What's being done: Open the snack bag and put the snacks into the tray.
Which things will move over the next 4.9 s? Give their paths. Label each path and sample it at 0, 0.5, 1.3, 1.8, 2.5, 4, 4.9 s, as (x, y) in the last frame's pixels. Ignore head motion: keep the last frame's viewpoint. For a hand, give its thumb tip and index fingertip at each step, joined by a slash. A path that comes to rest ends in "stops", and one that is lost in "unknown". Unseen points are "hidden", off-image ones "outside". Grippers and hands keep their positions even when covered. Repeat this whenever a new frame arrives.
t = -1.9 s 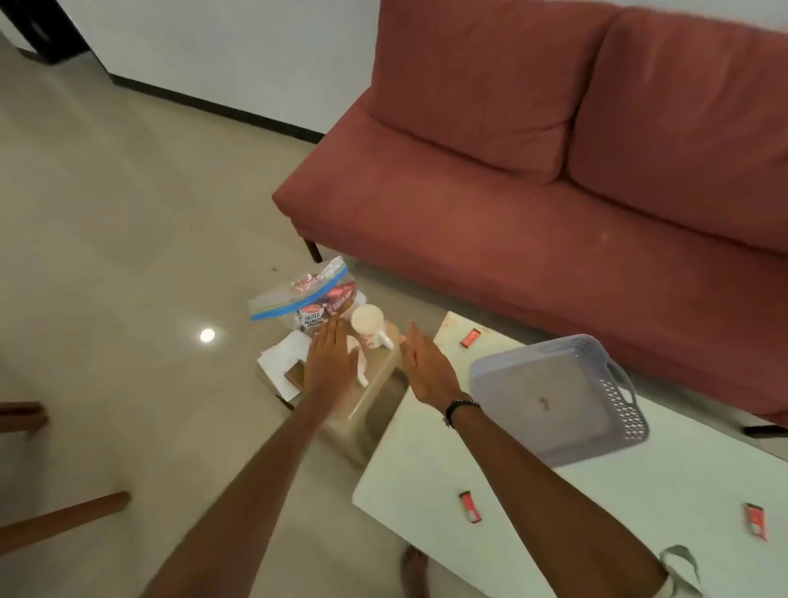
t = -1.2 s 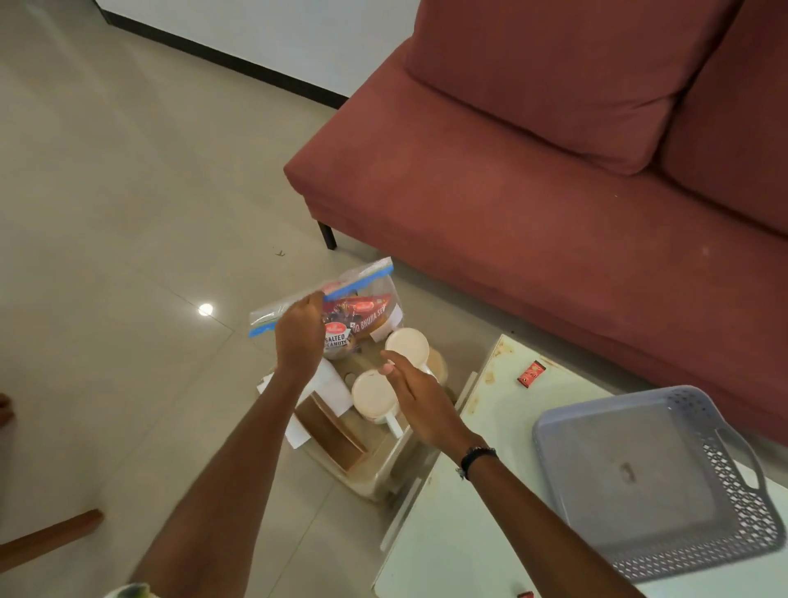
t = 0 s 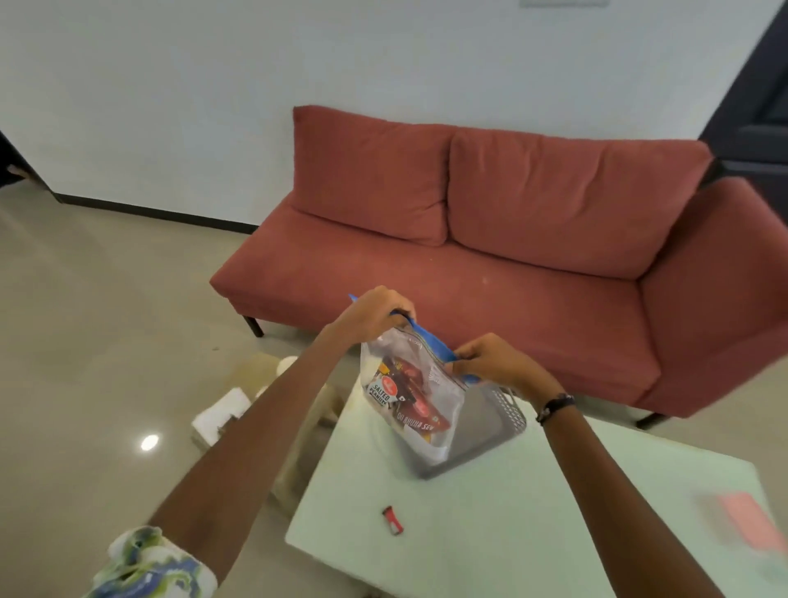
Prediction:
clear zip bag with blue seal: (412, 388) (593, 506) (553, 491) (530, 504) (532, 504) (536, 493) (542, 529)
left hand: (402, 321)/(410, 327) (557, 404)/(552, 437) (552, 460)/(531, 462) (534, 466)/(533, 468) (521, 463)/(527, 485) (510, 447)/(504, 455) (519, 448)/(513, 452)
right hand: (445, 371)/(452, 380) (549, 451)/(557, 458) (550, 450)/(539, 463) (533, 469)/(529, 470) (527, 467)/(532, 476) (572, 482)/(576, 486) (549, 455)/(555, 455)

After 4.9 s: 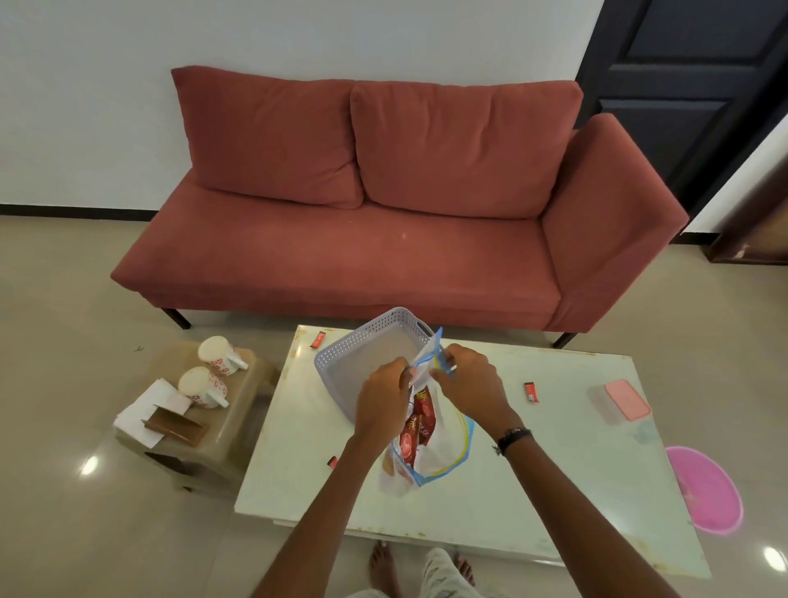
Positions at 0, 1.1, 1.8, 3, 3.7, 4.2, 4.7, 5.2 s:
clear zip bag with blue seal: (428, 425) (436, 436) (376, 365) (368, 342) (372, 347) (375, 357) (370, 345) (357, 345)
salted peanuts packet: hidden (397, 397) (387, 319) (404, 321) stops
red and yellow aloo bhujia packet: hidden hidden hidden (363, 358) (363, 358) (369, 384) (374, 324) (418, 320)
red and yellow aloo bhujia packet: hidden hidden hidden (362, 340) (361, 340) (357, 346) (362, 350) (356, 356)
left hand: (410, 366)/(409, 371) (387, 374)/(384, 371) (333, 316)/(343, 327) (336, 327)/(339, 335) (341, 331)/(344, 337) (342, 342)/(343, 343) (342, 326)/(341, 331) (324, 331)/(325, 341)
right hand: (437, 367)/(444, 367) (393, 402)/(399, 405) (410, 298)/(417, 300) (414, 310)/(414, 310) (377, 333)/(373, 338) (373, 375)/(375, 368) (387, 311)/(390, 314) (431, 305)/(430, 304)

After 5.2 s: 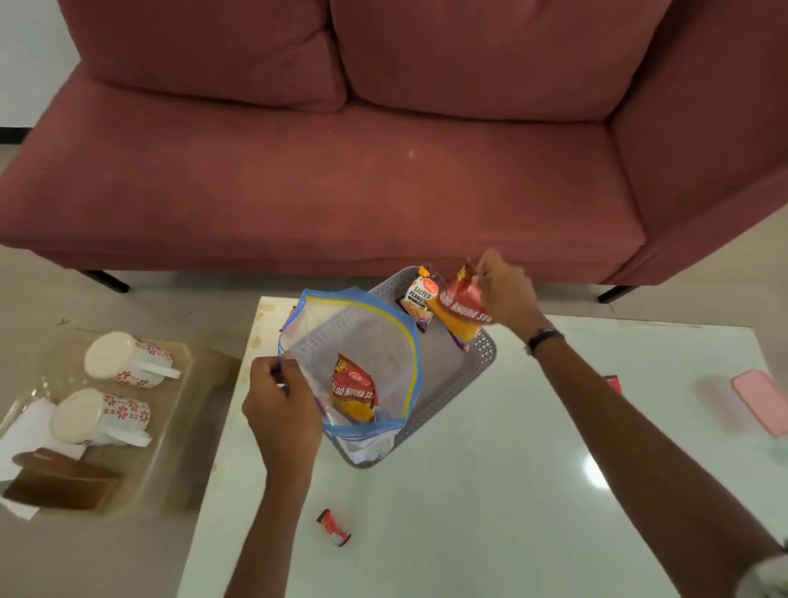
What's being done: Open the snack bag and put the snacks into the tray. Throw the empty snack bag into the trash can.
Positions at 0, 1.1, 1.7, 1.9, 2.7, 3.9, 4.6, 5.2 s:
clear zip bag with blue seal: (353, 367) (390, 377) (384, 405) (385, 396) (395, 361) (354, 384) (472, 375) outside
red and yellow aloo bhujia packet: (462, 307) (461, 325) stops
red and yellow aloo bhujia packet: (353, 390) (363, 386) (357, 387) (353, 372) (402, 347) (426, 327) stops
left hand: (285, 349)/(290, 362) (327, 354)/(326, 361) (305, 381)/(299, 375) (309, 378)/(305, 367) (371, 396)/(341, 381) (325, 397)/(297, 350) (462, 356)/(387, 288) (771, 493)/(752, 466)
right hand: (482, 276)/(481, 275) (369, 352)/(372, 352) (376, 367)/(360, 360) (378, 348)/(352, 349) (428, 343)/(379, 312) (443, 332)/(433, 308) (522, 404)/(506, 400) outside

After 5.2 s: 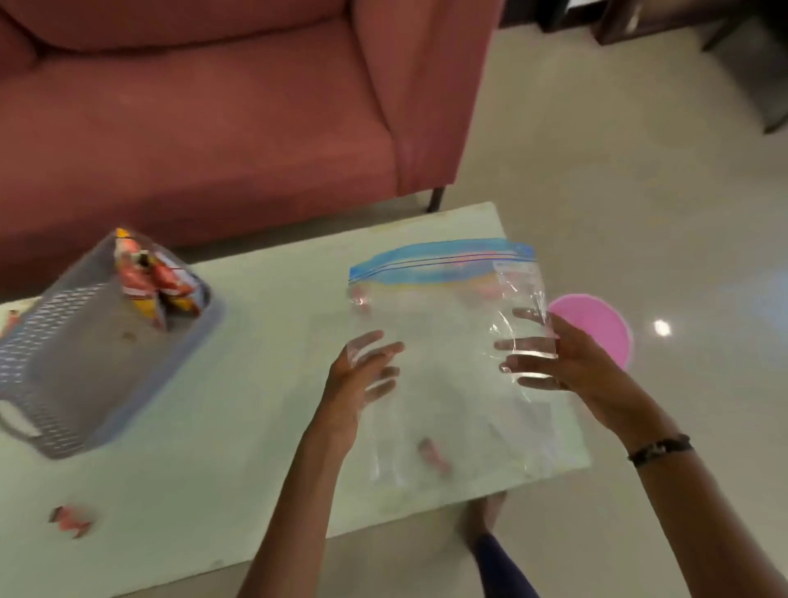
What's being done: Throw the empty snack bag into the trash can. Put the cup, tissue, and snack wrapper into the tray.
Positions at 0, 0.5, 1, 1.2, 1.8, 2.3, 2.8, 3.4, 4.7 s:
clear zip bag with blue seal: (453, 358) (649, 373) (613, 314) (581, 321) (586, 331) (586, 331) (586, 331) hidden hidden
left hand: (391, 357)/(388, 337) (545, 336)/(560, 327) (609, 352)/(627, 345) (599, 350)/(612, 348) (594, 335)/(601, 336) (500, 322)/(513, 319) (144, 408)/(169, 396) outside outside
right hand: (509, 362)/(509, 311) (708, 361)/(698, 354) (622, 365)/(610, 362) (586, 360)/(579, 361) (597, 345)/(587, 346) (555, 297)/(529, 300) (262, 360)/(223, 378) outside outside

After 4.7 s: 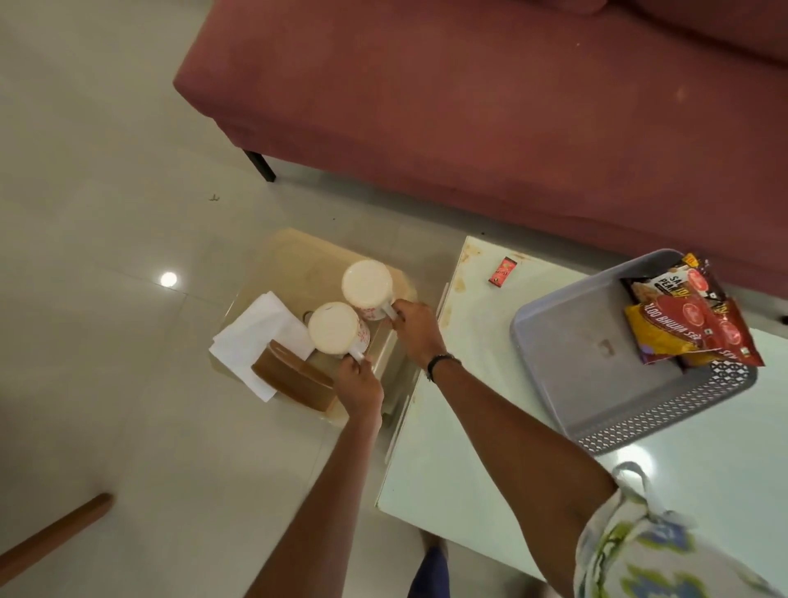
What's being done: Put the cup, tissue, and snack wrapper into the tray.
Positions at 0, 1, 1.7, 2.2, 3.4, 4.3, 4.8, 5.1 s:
white mug with red flowers: (369, 289) (660, 385) (645, 378) stops
white mug with red flowers: (337, 330) (621, 327) stops
brown wooden tissue holder: (295, 376) (295, 376) (295, 376) (295, 376) (530, 352) (567, 377) stops
left hand: (367, 359)/(368, 360) (591, 343)/(591, 347) (571, 357)/(572, 341) (336, 398)/(340, 376) (553, 390)/(545, 356) (570, 381)/(562, 360) (320, 383)/(312, 364) (267, 368)/(246, 369)
right hand: (393, 315)/(391, 325) (632, 409)/(621, 406) (620, 409)/(628, 403) (369, 372)/(365, 350) (573, 389)/(566, 372) (603, 397)/(603, 375) (382, 352)/(372, 338) (293, 337)/(302, 322)

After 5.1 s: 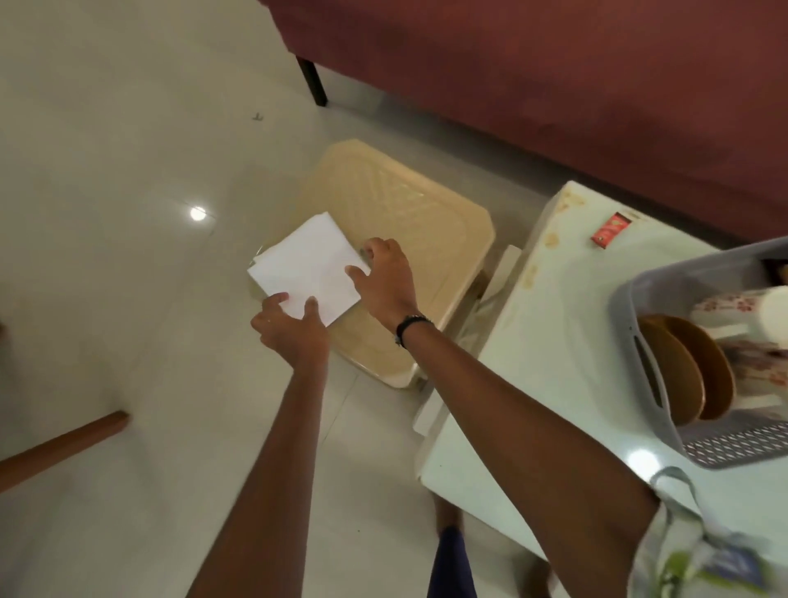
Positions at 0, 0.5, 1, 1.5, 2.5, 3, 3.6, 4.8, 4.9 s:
brown wooden tissue holder: (685, 369) (685, 369) (685, 369) (681, 362) (672, 348) (485, 339) stops
stack of white tissues: (309, 268) (336, 275) (558, 365) (737, 348) (706, 353) (520, 346) stops
grey perforated plastic tray: (720, 355) (720, 355) (720, 355) (720, 355) (720, 355) (720, 355) (734, 341) outside outside
left hand: (315, 303)/(289, 300) (334, 297)/(325, 290) (559, 368)/(540, 355) (759, 386)/(736, 377) (728, 389)/(716, 388) (704, 387)/(695, 372) (665, 369)/(646, 364) outside outside
right hand: (351, 269)/(362, 254) (357, 277)/(381, 260) (577, 371)/(582, 357) (769, 376)/(772, 364) (729, 379)/(733, 381) outside outside outside outside

